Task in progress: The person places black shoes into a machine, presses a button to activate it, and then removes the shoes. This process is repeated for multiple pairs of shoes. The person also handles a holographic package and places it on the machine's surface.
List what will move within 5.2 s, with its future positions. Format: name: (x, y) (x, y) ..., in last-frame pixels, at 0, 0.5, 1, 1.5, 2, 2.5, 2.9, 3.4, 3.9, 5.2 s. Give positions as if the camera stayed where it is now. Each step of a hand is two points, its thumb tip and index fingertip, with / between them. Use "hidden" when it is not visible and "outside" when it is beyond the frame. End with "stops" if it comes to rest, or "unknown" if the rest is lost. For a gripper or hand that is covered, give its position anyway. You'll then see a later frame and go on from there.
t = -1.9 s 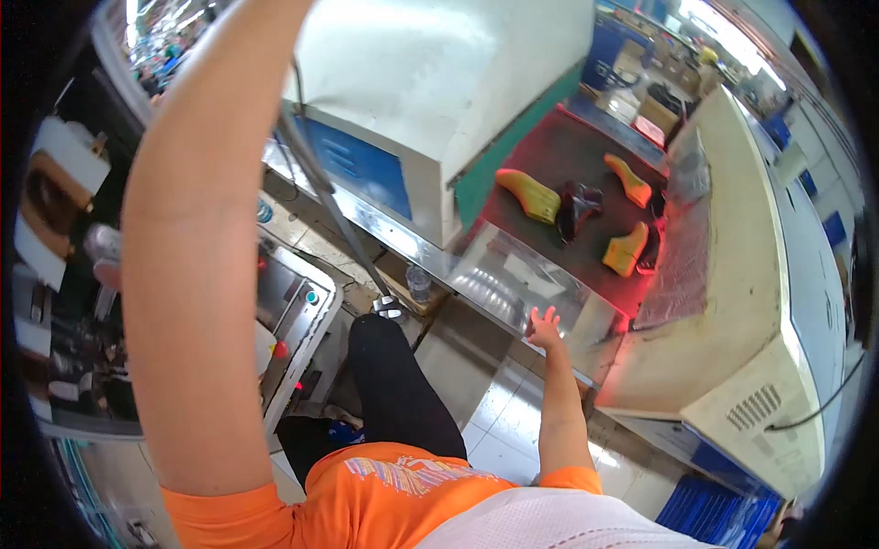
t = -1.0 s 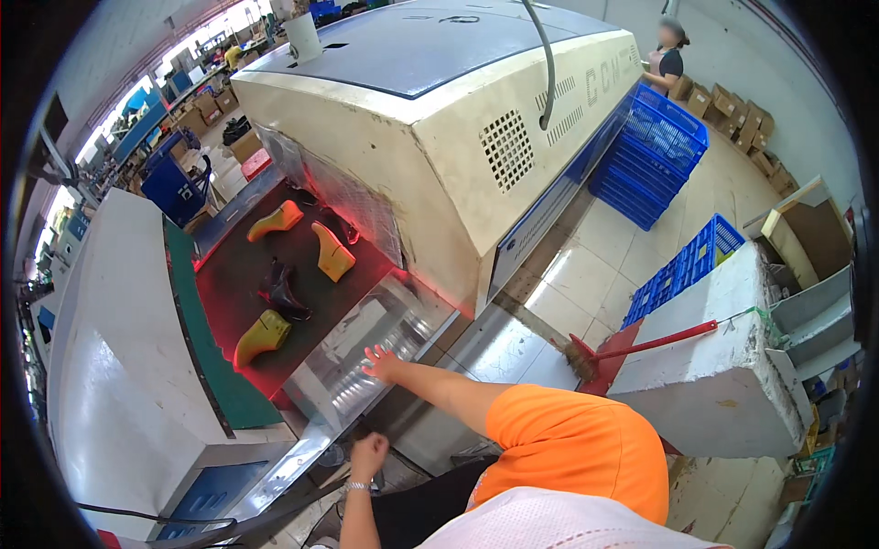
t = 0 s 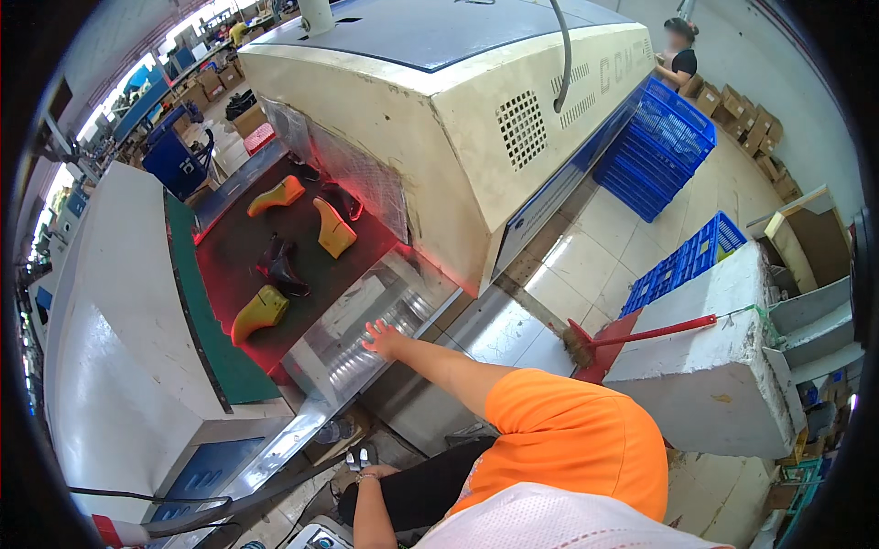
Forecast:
black leather boot upper: (341, 202) (341, 202) (341, 202) (341, 202) (341, 202) (341, 202) (341, 202) (341, 202) (323, 188) outside
left hand: (397, 469)/(396, 471) (396, 473)/(395, 475) (420, 444)/(419, 447) (434, 469)/(430, 465) (419, 504)/(411, 500) (472, 507)/(469, 505) (469, 520)/(471, 518) (462, 520)/(466, 520) (469, 521)/(473, 522) outside
right hand: (387, 352)/(362, 344) (386, 354)/(361, 346) (400, 352)/(369, 338) (399, 341)/(367, 328) (409, 335)/(371, 321) (411, 340)/(379, 318) (384, 324)/(373, 311) (345, 225)/(348, 214) (331, 178)/(329, 183) outside

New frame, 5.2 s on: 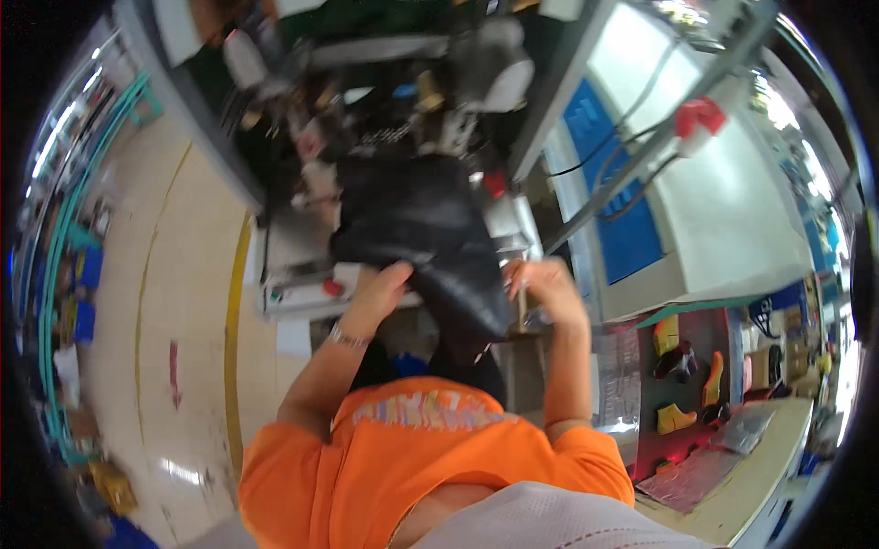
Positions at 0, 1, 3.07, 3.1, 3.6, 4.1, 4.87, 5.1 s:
black leather boot upper: (419, 233) (217, 293) (268, 49) (270, 46) (263, 56) (267, 63) hidden hidden
left hand: (405, 263)/(408, 234) (307, 242)/(318, 246) (270, 120)/(277, 85) (268, 120)/(276, 85) (264, 126)/(270, 92) (258, 160)/(250, 125) (285, 257)/(261, 242) (424, 218)/(430, 196)
right hand: (525, 282)/(508, 294) (365, 233)/(370, 222) (333, 107)/(329, 114) (333, 107)/(328, 113) (332, 107)/(325, 111) (345, 115)/(338, 120) (511, 344)/(509, 338) (556, 378)/(557, 371)

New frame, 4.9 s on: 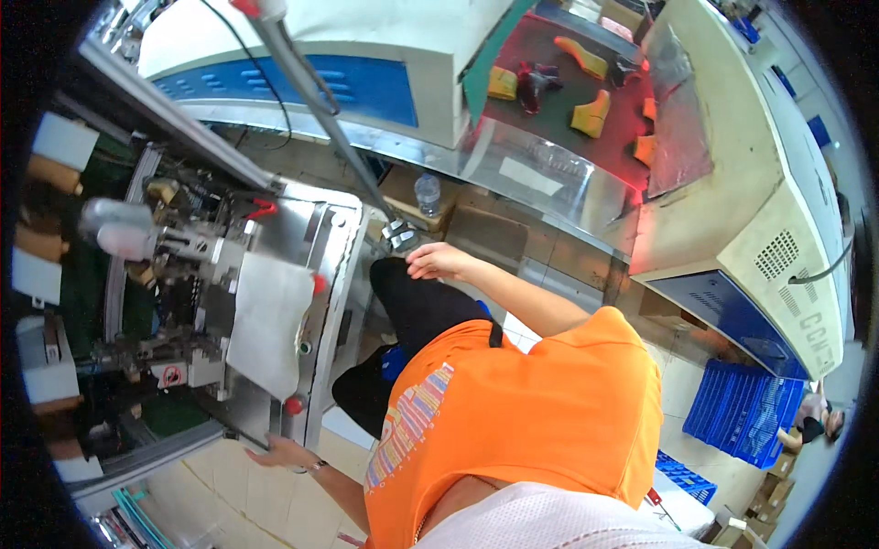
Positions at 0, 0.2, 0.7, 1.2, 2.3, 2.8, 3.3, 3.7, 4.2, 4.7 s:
black leather boot upper: (625, 71) (625, 71) (625, 71) (625, 71) (625, 71) (619, 62) (625, 11) (462, 41) (279, 259) (298, 235)
left hand: (263, 435)/(244, 450) (244, 320)/(226, 308) (400, 91)/(404, 62) (457, 20)/outside (430, 49)/(388, 18) (450, 49)/(429, 10) (465, 33)/outside (404, 279)/(406, 253) (454, 424)/(427, 426) (456, 417)/(442, 415)
right hand: (415, 264)/(409, 262) (479, 226)/(473, 221) (560, 233)/(574, 213) (569, 226)/(568, 220) (607, 91)/(615, 92) (628, 53)/(637, 51) (659, 15)/outside outside (309, 200)/(302, 179) (338, 208)/(329, 199)

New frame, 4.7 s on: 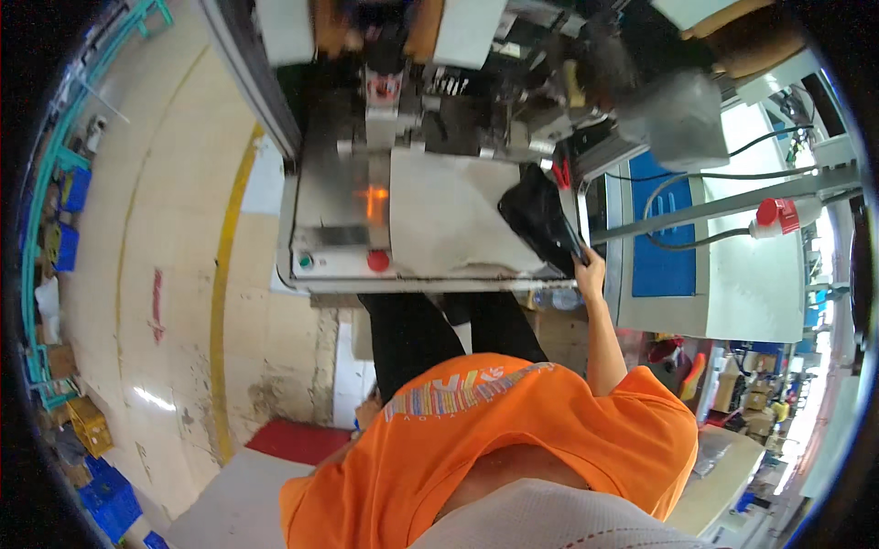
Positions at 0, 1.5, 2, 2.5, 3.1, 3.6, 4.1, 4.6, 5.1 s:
black leather boot upper: (541, 217) (625, 298) (592, 392) (620, 423) (712, 448) (710, 174) (651, 122) (682, 117) (677, 122)
left hand: (380, 398)/(375, 383) (599, 216)/(610, 229) (603, 317)/(590, 297) (605, 332)/(585, 317) (661, 338)/(631, 323) (684, 68)/(685, 79) (613, 62)/(610, 69) (682, 255)/(717, 233) (631, 220)/(660, 198)
right hand: (573, 255)/(579, 244) (556, 357)/(579, 333) (628, 311)/(592, 259) (622, 336)/(573, 311) (669, 341)/(648, 317) (731, 133)/(716, 124) (669, 92)/(651, 82) (615, 180)/(590, 161) (598, 140)/(578, 123)

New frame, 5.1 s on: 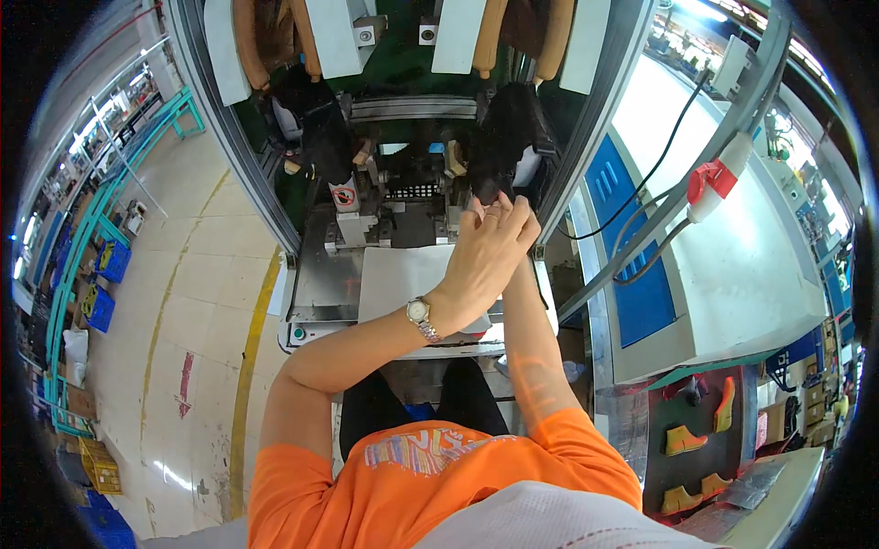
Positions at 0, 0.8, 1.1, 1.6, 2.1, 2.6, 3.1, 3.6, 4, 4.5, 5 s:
black leather boot upper: (315, 124) (315, 124) (315, 124) (315, 124) (315, 124) (315, 124) (315, 124) (315, 124) (315, 124) (371, 247) (702, 397)
black leather boot upper: (507, 141) (508, 139) (516, 137) (511, 143) (509, 139) (494, 114) (501, 109) (503, 126) stops
left hand: (511, 241)/(527, 211) (492, 242)/(512, 222) (504, 235)/(522, 216) (288, 155)/(281, 146) (509, 249)/(511, 233) (496, 202)/(497, 181) (498, 200)/(498, 186) (385, 141)/(375, 131) (258, 110)/(249, 118) (324, 178)/(303, 178) (686, 434)/(713, 417)
right hand: (518, 198)/(497, 189) (497, 205)/(478, 199) (502, 206)/(481, 200) (532, 318)/(556, 304) (532, 322)/(559, 306) (536, 315)/(562, 310) (538, 311)/(563, 308) (552, 320)/(571, 315) (547, 303)/(560, 289) (439, 352)/(461, 301) (675, 412)/(697, 425)

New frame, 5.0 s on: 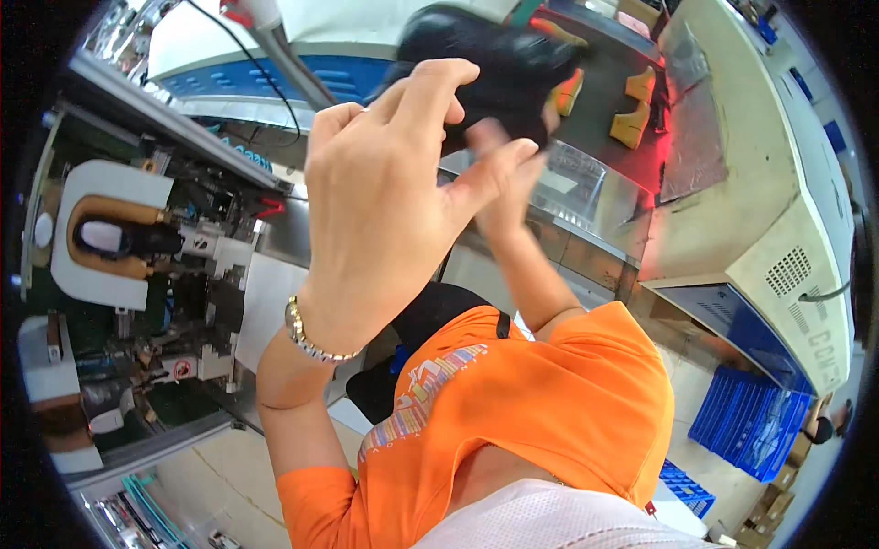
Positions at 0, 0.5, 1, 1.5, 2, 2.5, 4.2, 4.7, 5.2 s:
black leather boot upper: (488, 75) (613, 102) (591, 110) stops
left hand: (471, 144)/(459, 90) (327, 185)/(310, 162) (304, 253)/(297, 237) (352, 495)/(372, 485) (325, 513)/(339, 506) (319, 523)/(332, 512) (292, 340)/(302, 342) (306, 332)/(311, 336) (308, 341)/(311, 343)
right hand: (475, 124)/(527, 95) (633, 111)/(638, 115) (538, 208)/(547, 191) (360, 209)/(354, 188) (329, 218)/(332, 202) stops

